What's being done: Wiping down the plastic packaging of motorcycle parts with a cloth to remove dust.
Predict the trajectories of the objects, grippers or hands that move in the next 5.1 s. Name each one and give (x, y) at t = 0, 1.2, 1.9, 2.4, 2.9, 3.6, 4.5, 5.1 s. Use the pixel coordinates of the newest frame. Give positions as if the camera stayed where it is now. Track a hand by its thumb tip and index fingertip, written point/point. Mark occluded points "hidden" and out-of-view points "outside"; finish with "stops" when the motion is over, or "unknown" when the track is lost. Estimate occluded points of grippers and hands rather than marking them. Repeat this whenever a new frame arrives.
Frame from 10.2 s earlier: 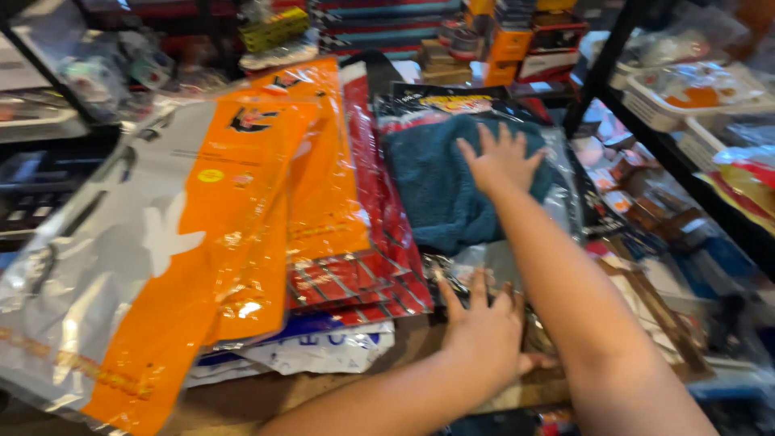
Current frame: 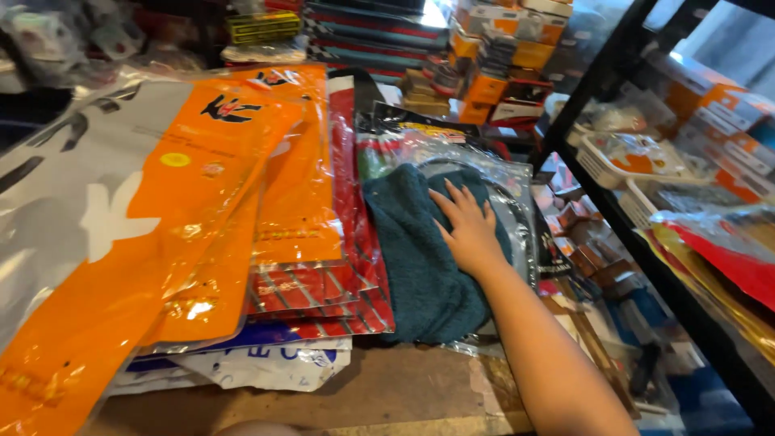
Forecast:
dark teal cloth: (429, 252) (431, 249) (427, 246) (424, 240) (420, 247) (436, 230) (480, 219) (492, 225)
black and clear plastic cable package: (484, 218) (484, 218) (484, 218) (484, 218) (484, 218) (442, 232) (436, 236) (443, 239)
right hand: (433, 220)/(431, 193) (424, 221)/(423, 192) (420, 216)/(420, 187) (431, 213)/(425, 181) (426, 215)/(426, 189) (473, 195)/(477, 174) (435, 213)/(450, 181) (476, 227)/(501, 183)

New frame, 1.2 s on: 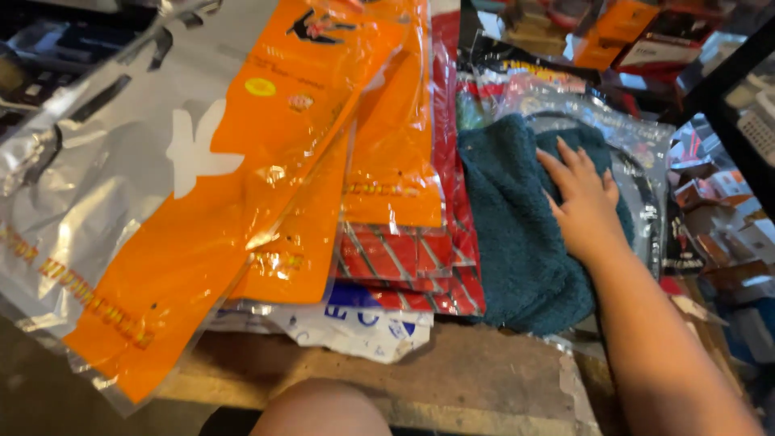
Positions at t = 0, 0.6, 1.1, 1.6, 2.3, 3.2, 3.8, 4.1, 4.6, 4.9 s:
dark teal cloth: (538, 224) (533, 220) (530, 212) (522, 220) (545, 201) (613, 194) (628, 204) (598, 210) (574, 216) (558, 201)
black and clear plastic cable package: (593, 200) (593, 200) (593, 200) (593, 200) (550, 204) (537, 206) (549, 212) (550, 199) (551, 202) (544, 204)
right hand: (535, 191)/(537, 154) (531, 184)/(535, 147) (544, 180)/(542, 139) (536, 183)/(541, 149) (605, 162)/(613, 135) (555, 182)/(576, 141) (607, 205)/(649, 149) (513, 247)/(511, 170) (551, 260)/(570, 168) (547, 203)/(554, 149)

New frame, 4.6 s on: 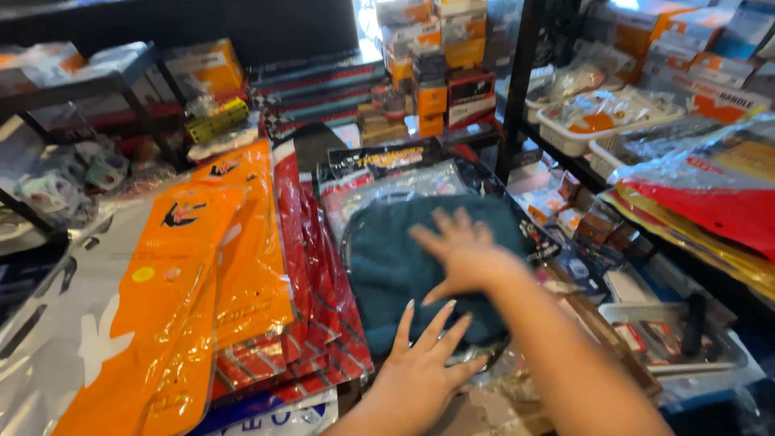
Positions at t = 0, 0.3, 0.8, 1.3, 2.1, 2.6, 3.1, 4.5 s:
dark teal cloth: (430, 264) (417, 257) (423, 245) (433, 231) (428, 231) (393, 244) (404, 204) (426, 216)
black and clear plastic cable package: (426, 254) (424, 257) (423, 255) (432, 261) (426, 262) (438, 256) (425, 269) (430, 273)
left hand: (464, 384)/(486, 361) (457, 372)/(478, 352) (442, 369)/(467, 341) (457, 367)/(462, 323) (483, 399)/(461, 326) (483, 406)/(459, 329) (484, 392)/(459, 329) (472, 383)/(458, 335)
right hand: (429, 306)/(412, 230) (406, 263)/(399, 220) (406, 249)/(416, 206) (441, 209)/(466, 182) (420, 211)/(459, 186) (378, 237)/(381, 207) (406, 178)/(427, 174) (415, 187)/(446, 179)

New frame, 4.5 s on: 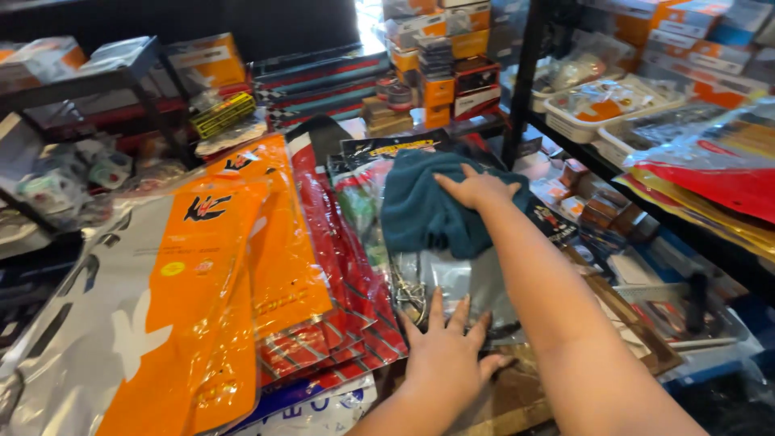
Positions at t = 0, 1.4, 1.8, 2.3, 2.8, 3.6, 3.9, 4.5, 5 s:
dark teal cloth: (443, 201) (400, 214) (397, 220) (462, 279) (465, 246) (539, 208) (550, 191) (561, 173) (519, 187)
black and clear plastic cable package: (451, 257) (460, 233) (463, 232) (451, 232) (451, 242) (466, 251) (458, 248) (507, 212) (475, 254)
left hand: (507, 356)/(487, 312) (498, 353)/(481, 311) (481, 348)/(482, 313) (474, 340)/(470, 293) (482, 348)/(482, 318) (509, 354)/(487, 294) (498, 342)/(489, 298) (471, 324)/(473, 281) (432, 279)/(451, 268)
right hand: (433, 172)/(461, 164) (369, 195)/(386, 168) (370, 203)/(369, 183) (457, 289)/(453, 247) (440, 214)/(459, 183) (587, 159)/(535, 154) (589, 151)/(539, 147) (608, 140)/(562, 130) (547, 152)/(539, 155)

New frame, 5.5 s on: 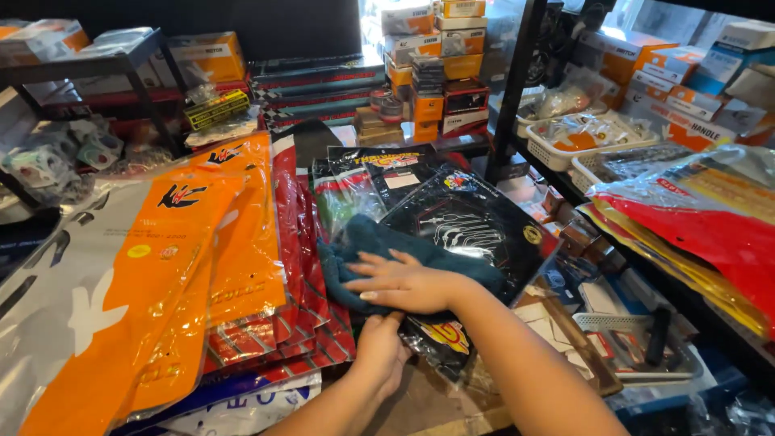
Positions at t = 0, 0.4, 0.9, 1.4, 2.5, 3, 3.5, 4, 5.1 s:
dark teal cloth: (394, 257) (462, 209) (402, 261) (459, 225) (477, 227) (390, 265) (452, 229) (397, 293) (378, 290)
black and clear plastic cable package: (460, 248) (440, 264) (449, 252) (438, 268) (429, 267) (402, 243) (392, 251) (394, 243) (407, 245)
left hand: (409, 304)/(416, 302) (402, 300)/(406, 292) (407, 300)/(410, 299) (403, 306)/(390, 287) (417, 307)/(414, 307) (384, 288)/(386, 278) (385, 295)/(386, 295) (374, 295)/(370, 275) (403, 312)/(411, 306)
right hand: (369, 298)/(344, 290) (452, 232)/(450, 213) (366, 284)/(351, 253) (455, 229)/(443, 201) (483, 222)/(469, 192) (397, 286)/(370, 252) (456, 229)/(446, 198) (396, 315)/(362, 280) (375, 303)/(353, 296)

